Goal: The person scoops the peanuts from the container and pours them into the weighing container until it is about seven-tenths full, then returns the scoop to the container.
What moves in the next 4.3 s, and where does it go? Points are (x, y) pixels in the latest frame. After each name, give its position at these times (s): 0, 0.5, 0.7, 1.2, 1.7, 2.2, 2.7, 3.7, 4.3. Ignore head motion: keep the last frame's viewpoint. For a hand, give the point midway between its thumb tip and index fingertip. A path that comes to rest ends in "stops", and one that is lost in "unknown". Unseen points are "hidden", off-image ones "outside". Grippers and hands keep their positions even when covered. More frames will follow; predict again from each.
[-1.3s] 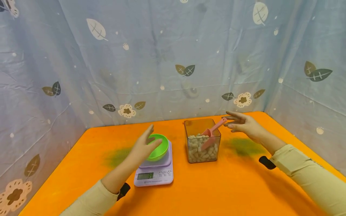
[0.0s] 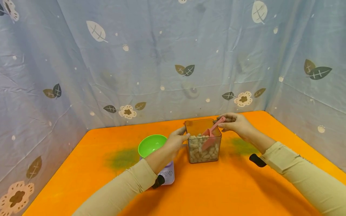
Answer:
pink plastic scoop: (211, 131) (210, 132) (209, 131) (203, 131) (200, 129) (203, 125) (207, 123) (215, 116) (210, 112)
scoopful of peanuts: hidden hidden hidden (196, 135) (193, 132) (193, 129) (195, 127) (203, 118) (197, 115)
left hand: (189, 130) (188, 130) (188, 129) (188, 129) (188, 129) (188, 129) (188, 129) (187, 129) (171, 128)
right hand: (220, 121) (215, 124) (213, 124) (208, 124) (207, 123) (213, 119) (220, 117) (230, 112) (224, 107)

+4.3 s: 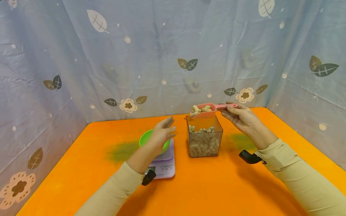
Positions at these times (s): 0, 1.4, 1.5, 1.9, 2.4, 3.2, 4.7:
pink plastic scoop: (213, 108) (185, 114) (183, 114) (176, 117) (172, 124) (206, 107) (208, 125)
scoopful of peanuts: (200, 110) (174, 118) (172, 119) (166, 122) (163, 134) (155, 144) (155, 144)
left hand: (174, 122) (141, 139) (141, 140) (142, 141) (142, 141) (139, 140) (190, 129)
right hand: (228, 103) (199, 109) (197, 109) (188, 111) (179, 116) (220, 101) (211, 118)

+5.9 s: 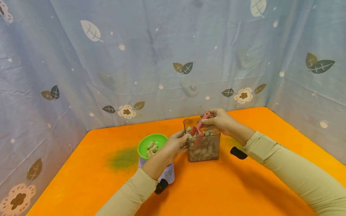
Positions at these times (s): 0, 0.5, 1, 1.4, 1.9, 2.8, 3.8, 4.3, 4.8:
pink plastic scoop: (197, 128) (199, 127) (202, 125) (202, 124) (205, 121) (211, 114) (193, 112) (183, 116) (174, 121)
scoopful of peanuts: hidden (192, 133) (192, 131) (193, 129) (193, 127) (197, 117) (178, 116) (170, 122) (164, 128)
left hand: (188, 133) (185, 130) (185, 131) (185, 128) (185, 127) (183, 127) (138, 128) (138, 143) (140, 146)
right hand: (202, 120) (206, 119) (210, 118) (212, 117) (217, 116) (225, 110) (205, 107) (195, 111) (185, 114)

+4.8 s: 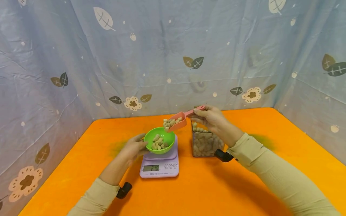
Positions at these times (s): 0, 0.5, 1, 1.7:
pink plastic scoop: (183, 116) (180, 113) (206, 106) (217, 116)
scoopful of peanuts: (172, 123) (161, 142) stops
left hand: (147, 139) (146, 139) (146, 139) (138, 139)
right hand: (194, 109) (187, 105) (219, 99) (231, 109)

